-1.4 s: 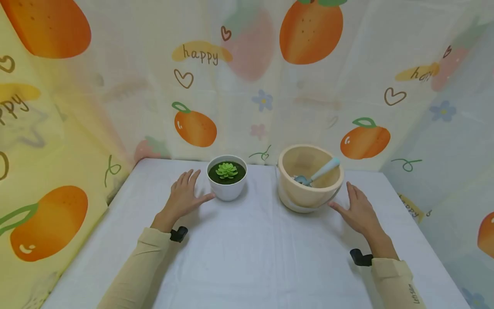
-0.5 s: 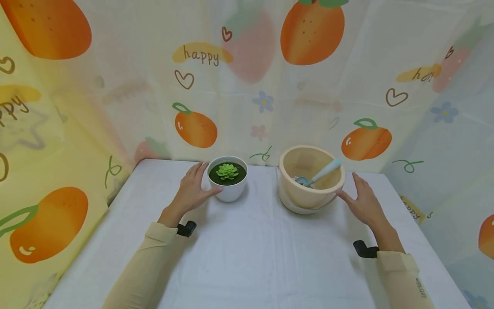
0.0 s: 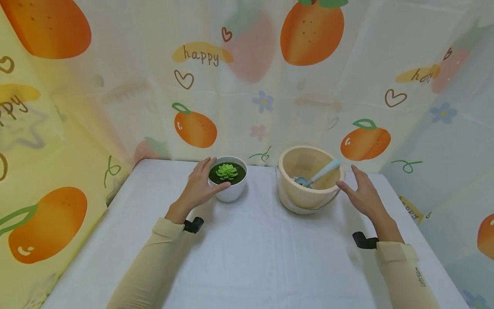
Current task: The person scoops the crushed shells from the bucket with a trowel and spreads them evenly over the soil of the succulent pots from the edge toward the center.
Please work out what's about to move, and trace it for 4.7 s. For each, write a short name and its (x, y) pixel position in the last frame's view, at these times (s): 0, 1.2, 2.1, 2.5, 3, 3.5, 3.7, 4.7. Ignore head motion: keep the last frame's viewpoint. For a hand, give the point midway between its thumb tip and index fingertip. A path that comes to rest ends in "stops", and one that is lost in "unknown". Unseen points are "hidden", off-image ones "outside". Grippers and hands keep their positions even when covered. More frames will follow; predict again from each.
light blue trowel: (316, 177) (316, 177) (316, 177) (316, 177) (316, 177) (318, 175) (318, 174) (308, 169)
left hand: (219, 171) (250, 162) (271, 163) (280, 167) (282, 166) stops

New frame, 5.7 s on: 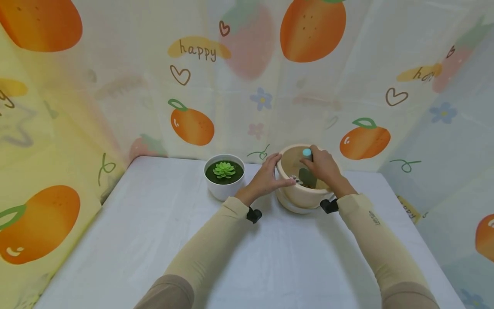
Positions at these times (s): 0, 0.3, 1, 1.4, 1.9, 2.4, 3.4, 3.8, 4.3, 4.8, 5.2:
light blue trowel: (307, 167) (301, 165) (302, 167) (303, 169) (303, 167) (305, 169) (307, 170) (309, 169) (312, 168) (317, 167) (318, 165)
right hand: (299, 159) (297, 156) (299, 157) (297, 159) (299, 156) (300, 158) (308, 154) (315, 152) (321, 151) (326, 150) (329, 149)

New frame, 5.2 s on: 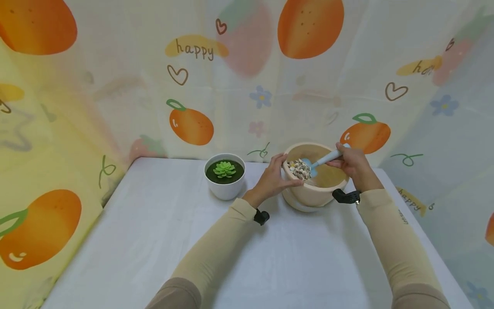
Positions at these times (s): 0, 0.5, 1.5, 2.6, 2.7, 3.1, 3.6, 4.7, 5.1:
light blue trowel: (319, 162) (324, 161) (331, 160) (333, 159) (333, 159) (332, 158) (331, 156) (323, 152) (318, 151)
right hand: (329, 145) (339, 143) (351, 144) (354, 144) (354, 144) (354, 144) (353, 141) (345, 136) (340, 134)

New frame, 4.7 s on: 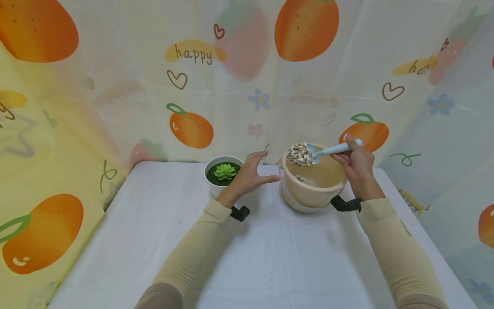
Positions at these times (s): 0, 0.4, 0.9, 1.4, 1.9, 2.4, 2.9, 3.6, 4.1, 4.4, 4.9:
light blue trowel: (322, 152) (317, 151) (310, 151) (303, 151) (291, 150) (279, 151) (267, 153) (257, 154) (249, 155) (246, 157) (243, 159)
left hand: (269, 164) (264, 164) (253, 161) (245, 160) (234, 160) (227, 162) (218, 164) (212, 168) (212, 171) unknown
right hand: (343, 136) (338, 135) (331, 136) (323, 136) (309, 135) (297, 136) (286, 138) (274, 138) (266, 140) (262, 142) (258, 143)

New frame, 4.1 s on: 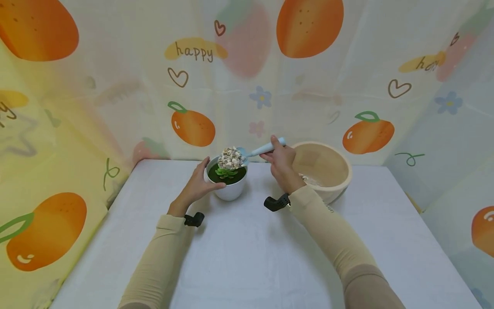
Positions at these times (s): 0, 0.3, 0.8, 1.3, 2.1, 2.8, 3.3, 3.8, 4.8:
light blue trowel: (251, 154) (247, 156) (245, 157) (243, 158) (241, 159) stops
right hand: (268, 139) (264, 141) (259, 142) (255, 143) (252, 143) (250, 142) stops

